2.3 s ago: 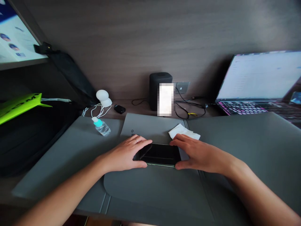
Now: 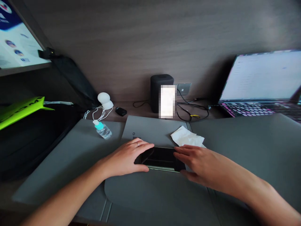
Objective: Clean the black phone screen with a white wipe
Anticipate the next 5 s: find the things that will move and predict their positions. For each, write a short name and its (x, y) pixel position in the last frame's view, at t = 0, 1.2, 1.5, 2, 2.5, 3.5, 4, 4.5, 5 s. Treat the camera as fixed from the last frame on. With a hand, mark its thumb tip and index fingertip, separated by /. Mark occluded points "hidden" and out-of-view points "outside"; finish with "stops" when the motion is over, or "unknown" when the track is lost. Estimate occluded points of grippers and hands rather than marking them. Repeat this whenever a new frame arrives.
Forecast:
clear screen protector: (161, 157) (161, 156) (159, 155) (150, 157) (146, 155) (146, 154) (155, 157) stops
black smartphone: (161, 159) (161, 158) (160, 157) (148, 159) (144, 157) (145, 156) (155, 158) (155, 159) (156, 161)
left hand: (148, 167)/(157, 145) (147, 167)/(157, 145) (147, 166)/(154, 143) (144, 168)/(150, 135) (143, 168)/(151, 135) (143, 164)/(151, 134) (146, 163)/(151, 136) (147, 164)/(152, 138) (149, 168)/(153, 139)

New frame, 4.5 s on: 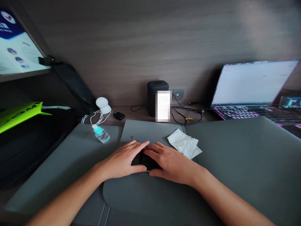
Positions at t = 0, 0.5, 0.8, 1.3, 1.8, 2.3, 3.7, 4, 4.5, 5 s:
white wipe: (185, 143) (185, 143) (185, 143) (185, 143) (185, 143) (185, 143) (180, 144) (181, 147) (164, 162) (155, 158)
clear screen protector: (151, 161) (152, 162) (156, 161) (157, 159) (157, 156) (152, 145) (155, 141) stops
black smartphone: (151, 162) (152, 164) (157, 164) (157, 162) (159, 164) (159, 163) (160, 162) (161, 162) (149, 161) (142, 162)
left hand: (144, 167)/(149, 142) (146, 171)/(150, 143) (146, 160)/(149, 149) (147, 167)/(150, 153) (145, 165)/(151, 143) (141, 151)/(147, 142) (146, 173)/(152, 150) (146, 171)/(153, 151) (146, 171)/(154, 151) (150, 168)/(155, 148)
right hand: (151, 175)/(142, 154) (153, 170)/(147, 164) (155, 157)/(151, 158) (159, 172)/(153, 153) (159, 163)/(150, 143) (154, 143)/(146, 142) (177, 143)/(173, 140) (178, 137)/(174, 138) (162, 157)/(157, 159) (155, 170)/(148, 166)

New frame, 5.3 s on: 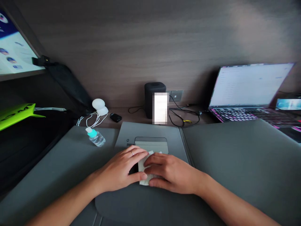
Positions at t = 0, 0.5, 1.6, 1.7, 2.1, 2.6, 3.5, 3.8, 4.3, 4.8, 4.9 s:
left hand: (146, 176)/(151, 155) (147, 176)/(151, 155) (145, 175)/(151, 158) (146, 175)/(152, 157) (145, 177)/(153, 157) (147, 175)/(151, 157) (145, 171)/(146, 166) (143, 170)/(144, 167) (143, 169)/(144, 167) (142, 171)/(147, 168) (142, 172)/(148, 168)
right hand: (149, 186)/(145, 177) (151, 176)/(149, 178) (151, 186)/(146, 176) (151, 187)/(145, 175) (152, 183)/(149, 173) (154, 181)/(147, 173) (154, 179)/(144, 167) (154, 175)/(145, 166) stops

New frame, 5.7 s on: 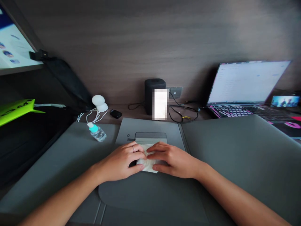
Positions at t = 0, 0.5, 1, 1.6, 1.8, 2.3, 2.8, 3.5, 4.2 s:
white wipe: (149, 159) (149, 159) (151, 162) (165, 163) (167, 159) (161, 167) (163, 162) (162, 160) (154, 161)
black smartphone: (134, 163) (134, 163) (135, 158) (152, 158) (153, 159) (149, 158) (148, 159) (148, 159) (139, 159)
left hand: (143, 165)/(147, 163) (143, 165)/(148, 161) (143, 161)/(148, 155) (139, 169)/(144, 148) (139, 169)/(144, 149) (139, 169)/(145, 151) stops
right hand: (155, 169)/(145, 160) (155, 164)/(148, 161) (157, 165)/(149, 163) (166, 162)/(165, 167) (168, 159)/(167, 165) (165, 164)/(162, 169) (163, 164)/(164, 167) (161, 161)/(160, 165) (156, 163)/(145, 159)

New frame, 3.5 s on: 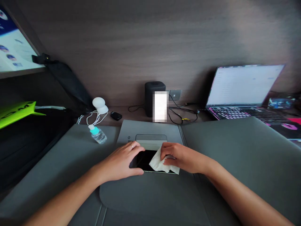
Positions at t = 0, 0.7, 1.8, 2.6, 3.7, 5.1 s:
white wipe: (163, 161) (155, 162) (155, 168) (157, 165) (180, 144) (184, 155)
black smartphone: (149, 161) (140, 161) (136, 162) (140, 160) (156, 162) (156, 162)
left hand: (141, 170)/(146, 152) (141, 171)/(147, 153) (142, 170)/(147, 151) (142, 171)/(148, 152) (137, 146)/(138, 133) (138, 142)/(143, 135)
right hand: (162, 163)/(161, 166) (157, 165)/(146, 160) (153, 169)/(146, 161) (156, 171)/(149, 160) (175, 140)/(173, 131) (165, 140)/(164, 142)

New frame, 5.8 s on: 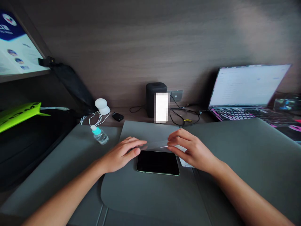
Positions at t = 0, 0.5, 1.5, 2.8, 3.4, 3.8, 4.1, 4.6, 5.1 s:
clear screen protector: (155, 147) (154, 158) (154, 161) stops
left hand: (141, 149)/(148, 143) (141, 167)/(148, 146) (140, 172)/(145, 153) stops
right hand: (171, 149)/(168, 148) (168, 173)/(160, 153) (170, 177)/(165, 161) (170, 176)/(159, 157) (169, 176)/(159, 155) (169, 176)/(158, 156) (168, 177)/(158, 156) (173, 176)/(161, 151) (173, 178)/(162, 154)

